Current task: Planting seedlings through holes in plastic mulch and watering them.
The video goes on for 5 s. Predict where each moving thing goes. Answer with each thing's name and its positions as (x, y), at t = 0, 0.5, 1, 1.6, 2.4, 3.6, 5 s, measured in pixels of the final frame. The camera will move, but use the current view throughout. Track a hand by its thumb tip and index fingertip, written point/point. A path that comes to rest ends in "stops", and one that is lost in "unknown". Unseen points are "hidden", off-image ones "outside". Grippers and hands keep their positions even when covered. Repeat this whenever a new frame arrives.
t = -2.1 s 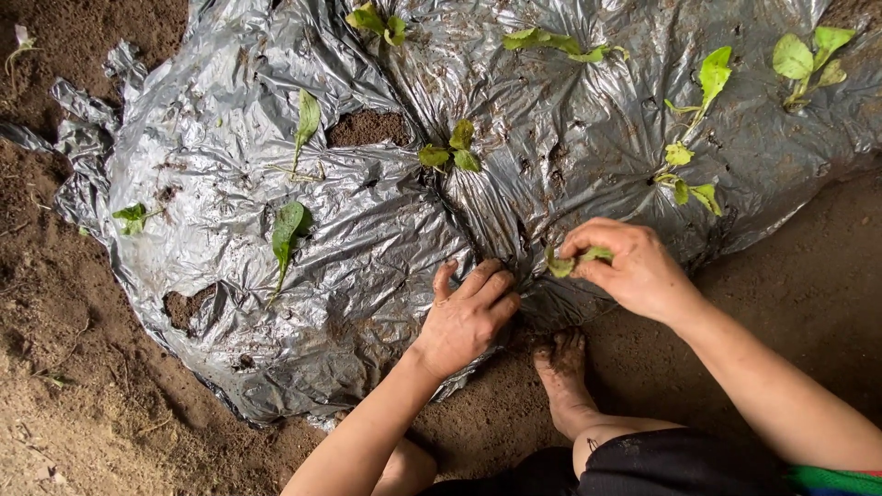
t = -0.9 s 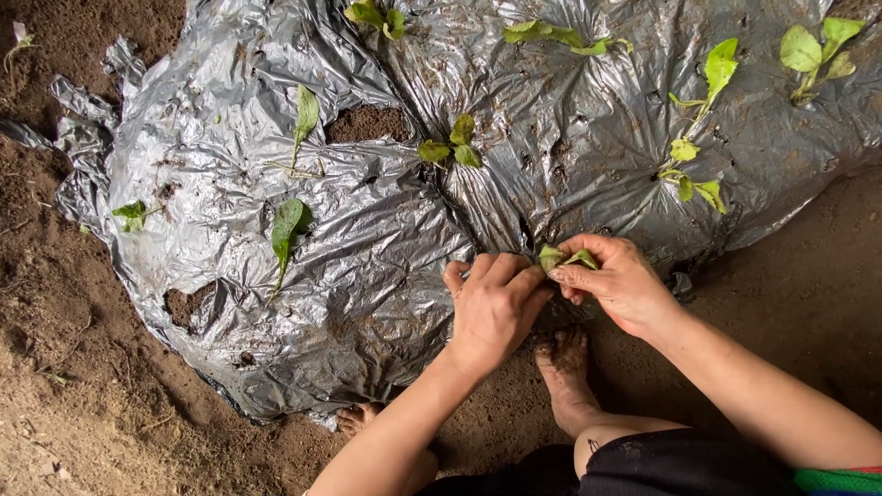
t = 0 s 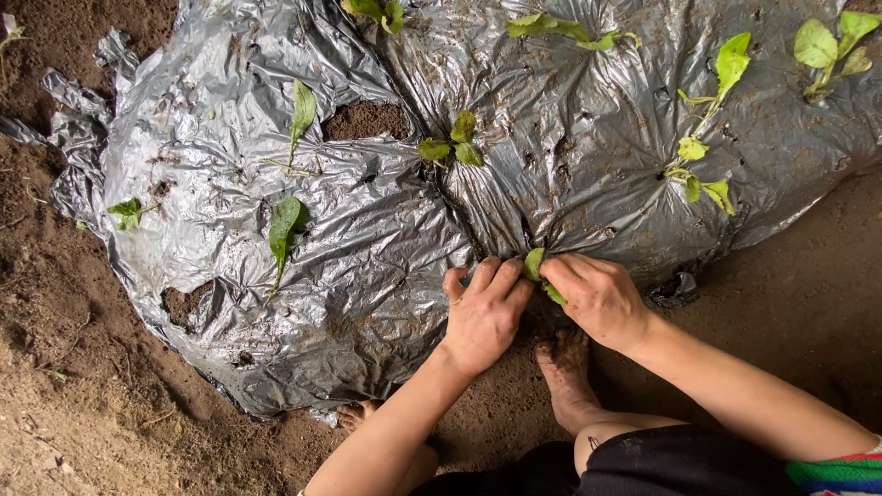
small yellow-green two-leaf seedling: (542, 273) (532, 259) (532, 263) (555, 246) (555, 270) hidden (506, 289)
seedling with a broad dark green leaf: (284, 231) (284, 231) (284, 231) (284, 231) (291, 216) (273, 176) (262, 358)
seedling with a single pale leaf: (300, 114) (300, 114) (300, 114) (300, 114) (300, 114) (224, 394) (251, 407)
left hand: (520, 287)/(525, 292) (518, 286)/(526, 292) (521, 288)/(526, 290) (377, 412)/(373, 393) (275, 237)/(275, 215) (216, 405)/(225, 392) (165, 399)/(152, 377)
right hand: (554, 277)/(548, 278) (546, 259)/(544, 261) (553, 272)/(539, 245) (558, 260)/(549, 234) (552, 282)/(552, 245) (272, 177)/(265, 170) (251, 369)/(243, 354)

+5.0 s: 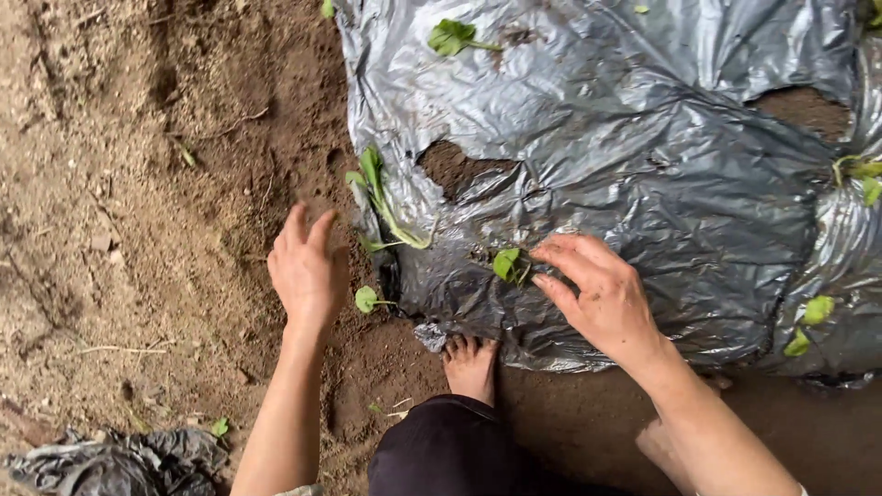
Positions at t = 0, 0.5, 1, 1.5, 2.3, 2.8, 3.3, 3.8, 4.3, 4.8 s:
large long-stemmed seedling: (382, 204) (403, 183) (850, 15) outside outside outside outside outside (685, 12) (688, 15)
seedling with crinkled green leaves: (453, 37) (453, 37) (453, 37) (453, 37) (453, 37) (453, 37) (453, 37) (453, 37) (453, 37) (502, 74)
left hand: (332, 251)/(332, 222) (425, 233)/(412, 209) (721, 81)/outside (689, 79)/outside (685, 82)/outside (684, 84)/outside (682, 81)/outside (685, 80)/outside (582, 28)/(578, 45) (492, 69)/(496, 67)
right hand: (536, 277)/(534, 259) (539, 274)/(532, 258) (852, 39)/(844, 21) (681, 49)/(713, 9) (700, 26)/(711, 9) (695, 27)/(717, 7) (676, 39)/(687, 23) (677, 43)/(690, 20) (676, 38)/(682, 33) (606, 116)/(607, 89)

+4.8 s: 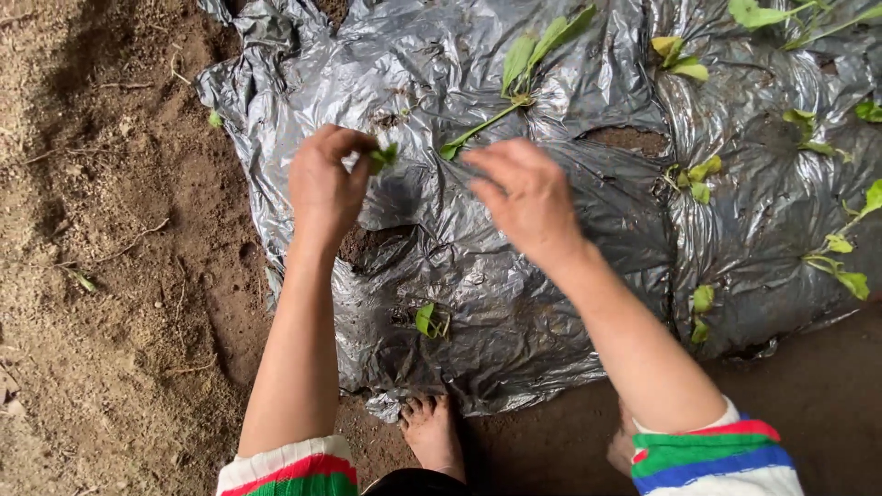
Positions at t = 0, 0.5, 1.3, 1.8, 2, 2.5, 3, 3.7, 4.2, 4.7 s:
seedling with a broad dark green leaf: (430, 321) (430, 321) (450, 246) (458, 198) (462, 199) (528, 169) (510, 189) (503, 183) hidden hidden
seedling with crinkled green leaves: (382, 157) (463, 224) (454, 225) (451, 220) (457, 226) (524, 215) (515, 221) (506, 212) (528, 170) (532, 173)
left hand: (373, 153)/(375, 151) (453, 221)/(462, 218) (422, 236)/(425, 212) (445, 270)/(450, 269) (474, 269)/(468, 274) (549, 233)/(550, 233) (551, 233)/(548, 229) (544, 222)/(540, 223) (565, 183)/(570, 184) (513, 235)/(517, 197)
right hand: (474, 180)/(466, 159) (457, 259)/(450, 250) (481, 269)/(485, 262) (472, 271)/(481, 267) (480, 271)/(487, 269) (572, 212)/(571, 203) (532, 204)/(551, 193) (556, 203)/(557, 183) (556, 200)/(555, 197) (542, 208)/(544, 202)

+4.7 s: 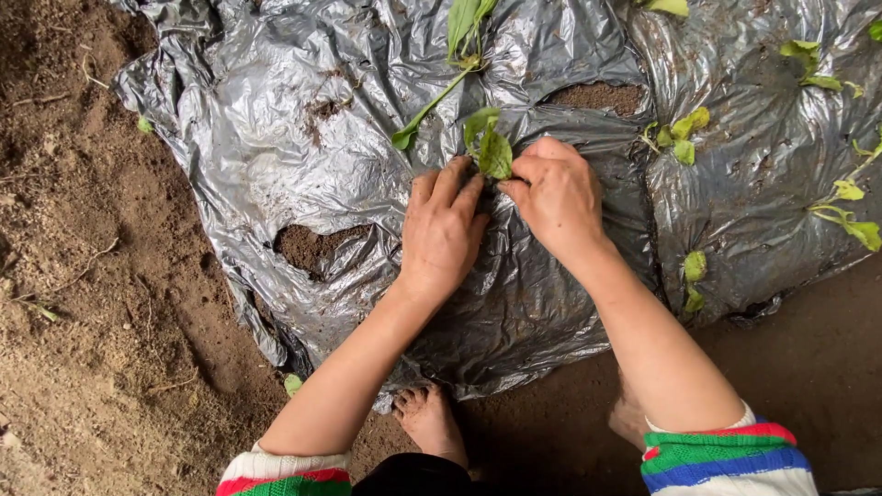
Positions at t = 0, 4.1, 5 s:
seedling with thin curved stems: hidden outside (208, 448)
left hand: (480, 218)/(479, 177) outside (220, 470)/(218, 462)

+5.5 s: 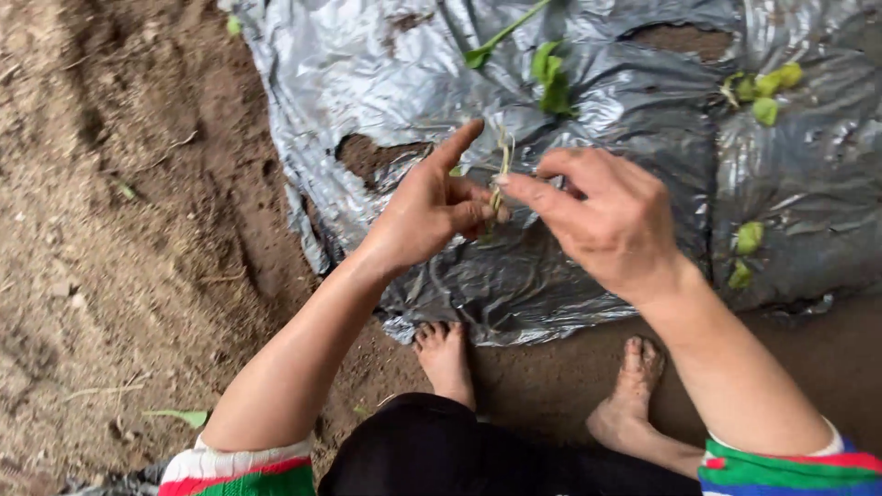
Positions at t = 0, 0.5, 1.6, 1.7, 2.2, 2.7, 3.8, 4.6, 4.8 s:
seedling with thin curved stems: (499, 172) (597, 157) (543, 213) (543, 214) (542, 215) (544, 214) (647, 222) (593, 226) (604, 228)
left hand: (491, 211)/(479, 122) (598, 225)/(600, 198) (576, 278)/(579, 273) (577, 279)/(577, 274) (578, 278)/(575, 275) (579, 278)/(578, 273) (570, 284)/(577, 279) stops
right hand: (542, 174)/(509, 175) (604, 208)/(604, 202) (591, 256)/(610, 239) (591, 257)/(611, 240) (589, 253)/(613, 238) (594, 257)/(613, 238) (621, 259)/(623, 253) (589, 259)/(588, 253) (592, 257)/(593, 254)

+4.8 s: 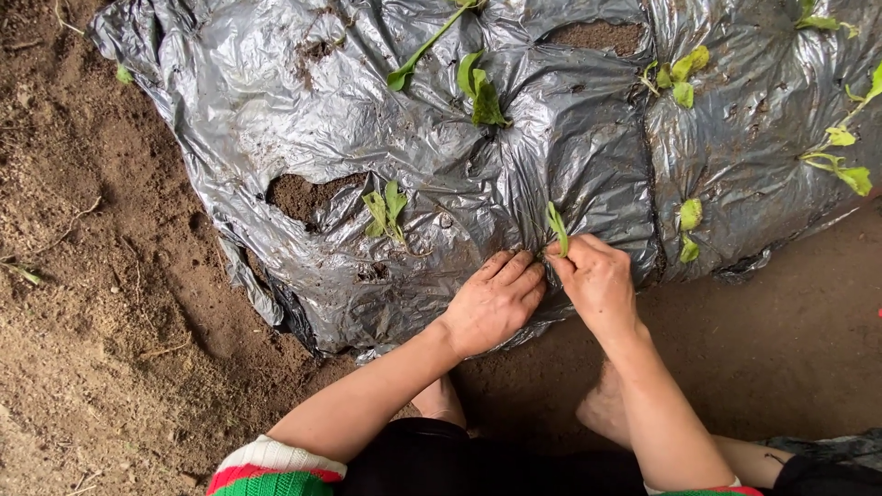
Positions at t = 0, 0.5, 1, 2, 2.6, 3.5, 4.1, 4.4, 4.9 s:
seedling with thin curved stems: (557, 229) (538, 226) stops
small pale multi-leaf seedling: (384, 212) (384, 212) (384, 212) (438, 337) (431, 331) (431, 331) (419, 298) (437, 275) (447, 270)
left hand: (534, 293)/(540, 284) (534, 295)/(539, 286) (361, 203)/(365, 182) (421, 337)/(425, 328) (417, 338)/(428, 327) (420, 336)/(427, 324) (411, 309)/(417, 307) (426, 292)/(427, 277) (453, 308)/(426, 264)
right hand: (550, 259)/(550, 256) (546, 259)/(545, 251) (507, 254)/(509, 243) (443, 297)/(442, 296) (432, 283)/(428, 284) (432, 278)/(438, 287) (439, 304)/(426, 290) (431, 304)/(438, 289) (453, 297)/(449, 290)

